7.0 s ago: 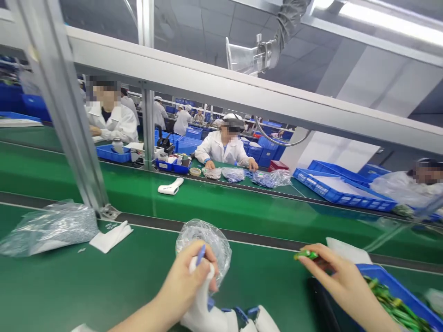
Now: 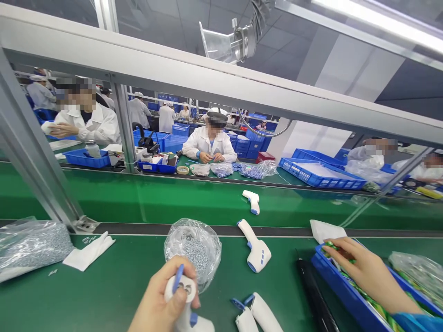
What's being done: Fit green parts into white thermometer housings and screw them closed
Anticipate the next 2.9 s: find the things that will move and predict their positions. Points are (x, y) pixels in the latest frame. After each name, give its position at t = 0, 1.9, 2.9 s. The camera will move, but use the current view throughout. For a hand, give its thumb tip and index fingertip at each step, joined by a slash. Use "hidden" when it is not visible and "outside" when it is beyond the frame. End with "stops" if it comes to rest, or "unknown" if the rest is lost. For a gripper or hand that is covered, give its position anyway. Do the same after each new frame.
white thermometer housing: (184, 309) (190, 322) (211, 302)
green batteries: (331, 244) (212, 275) hidden
left hand: (185, 282)/(192, 285) (192, 282)/(215, 266) (202, 259)/(222, 244)
right hand: (330, 247)/(325, 247) (214, 279)/(209, 269) unknown

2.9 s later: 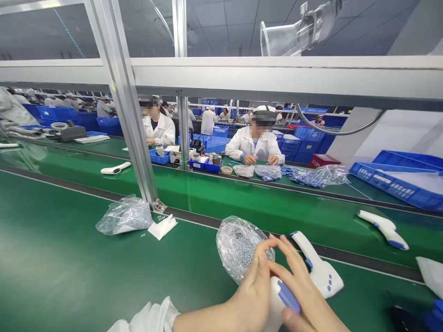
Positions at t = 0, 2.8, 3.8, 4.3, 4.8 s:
white thermometer housing: (280, 304) (406, 241) stops
green and silver batteries: hidden (388, 300) (307, 305) (296, 304) outside
left hand: (264, 258)/(281, 251) (284, 273)/(289, 279) (281, 273)/(287, 272) (272, 265)/(281, 264) (280, 272)/(288, 272)

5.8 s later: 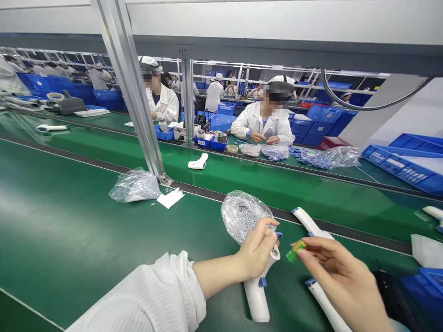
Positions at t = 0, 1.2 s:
green and silver batteries: (296, 250) (283, 268)
left hand: (275, 230)/(279, 227) (280, 252)/(288, 236)
right hand: (298, 252)/(298, 243) (286, 237)/(267, 231)

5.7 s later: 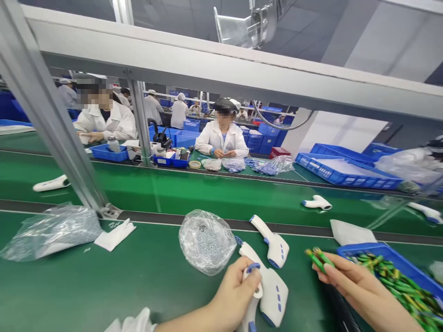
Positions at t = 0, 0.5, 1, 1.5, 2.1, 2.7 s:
white thermometer housing: (251, 300) (238, 309) (246, 305) (245, 305) (236, 318) (237, 312)
green batteries: (319, 258) (265, 264) (250, 255) (270, 255) (252, 270) hidden
left hand: (260, 267)/(256, 280) (240, 251)/(248, 267) (234, 250)/(244, 256) (234, 252)/(245, 257) (237, 251)/(245, 258) (230, 254)/(247, 258)
right hand: (326, 262)/(313, 253) (261, 273)/(251, 262) (243, 261)/(238, 258) (258, 259)/(254, 242) (260, 278)/(249, 274) unknown

